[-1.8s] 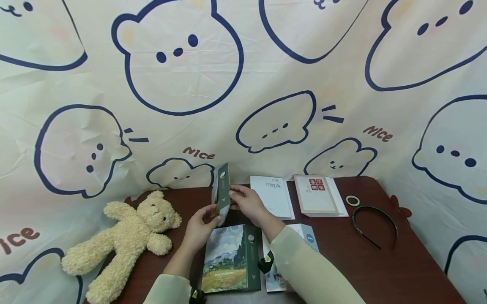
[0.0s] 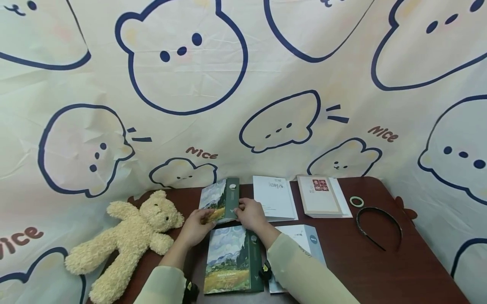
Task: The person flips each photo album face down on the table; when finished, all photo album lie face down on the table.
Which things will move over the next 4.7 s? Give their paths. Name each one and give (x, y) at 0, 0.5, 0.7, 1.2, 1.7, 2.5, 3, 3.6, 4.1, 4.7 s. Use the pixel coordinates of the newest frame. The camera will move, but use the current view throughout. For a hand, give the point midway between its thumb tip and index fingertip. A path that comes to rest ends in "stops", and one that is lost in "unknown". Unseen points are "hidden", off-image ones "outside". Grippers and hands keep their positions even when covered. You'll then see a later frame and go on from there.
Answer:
left hand: (210, 216) (208, 216) (208, 216) (209, 216) (212, 213) (230, 207) (240, 206) (250, 206) stops
right hand: (231, 204) (231, 209) (232, 209) (236, 207) (243, 202) (259, 199) (271, 201) (277, 203) (276, 204) (273, 206)

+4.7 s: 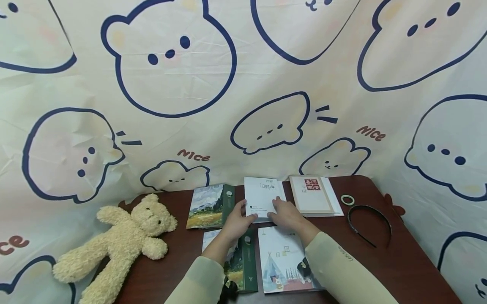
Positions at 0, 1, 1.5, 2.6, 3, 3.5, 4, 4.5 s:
white photo album: (266, 199) (262, 200) (256, 197) (246, 193) (242, 193) (238, 193) stops
left hand: (246, 207) (242, 205) (237, 202) (229, 200) stops
right hand: (266, 207) (263, 208) (258, 206) (247, 204) (244, 205) (240, 205) (237, 206) (236, 205)

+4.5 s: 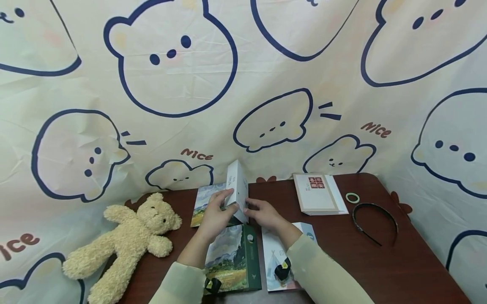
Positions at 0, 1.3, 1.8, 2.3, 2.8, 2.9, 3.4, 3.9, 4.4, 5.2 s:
white photo album: (238, 191) (250, 191) (258, 190) (261, 192) (264, 194) (265, 194) (265, 196) (263, 197) stops
left hand: (231, 196) (243, 198) (251, 208) (256, 211) (258, 213) (259, 213) (260, 214) (261, 214) (260, 215) (265, 210)
right hand: (239, 204) (252, 192) (262, 191) (269, 192) (276, 196) (277, 197) (279, 201) stops

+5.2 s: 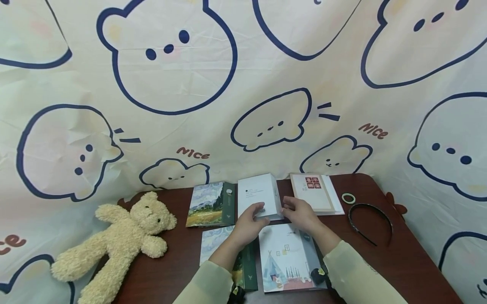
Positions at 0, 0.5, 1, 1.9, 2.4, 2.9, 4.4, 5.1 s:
beige photo album with red characters: (315, 194) (315, 194) (315, 194) (314, 194) (313, 194) (312, 193) (304, 194) (299, 193)
left hand: (262, 210) (271, 209) (280, 209) (294, 209) (296, 206) (296, 207) (291, 208) (286, 206)
right hand: (278, 203) (288, 198) (304, 198) (321, 199) (324, 201) (325, 203) (314, 205) (309, 205)

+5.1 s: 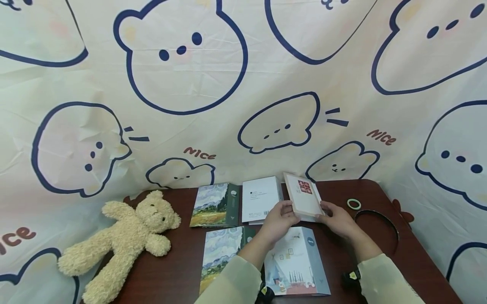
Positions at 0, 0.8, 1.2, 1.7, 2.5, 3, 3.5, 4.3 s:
beige photo album with red characters: (304, 197) (301, 195) (299, 195) (295, 194) (291, 192) (289, 191) (291, 191) (298, 190)
left hand: (291, 209) (288, 205) (286, 203) (286, 201) (286, 198) (285, 197) (287, 197) (291, 196)
right hand: (313, 209) (309, 208) (305, 208) (301, 208) (296, 207) (293, 207) (294, 203) (301, 196)

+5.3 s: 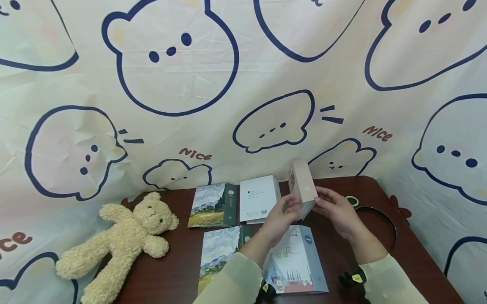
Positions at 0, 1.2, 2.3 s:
left hand: (295, 202) (304, 216) (306, 216)
right hand: (310, 193) (328, 197) (329, 208)

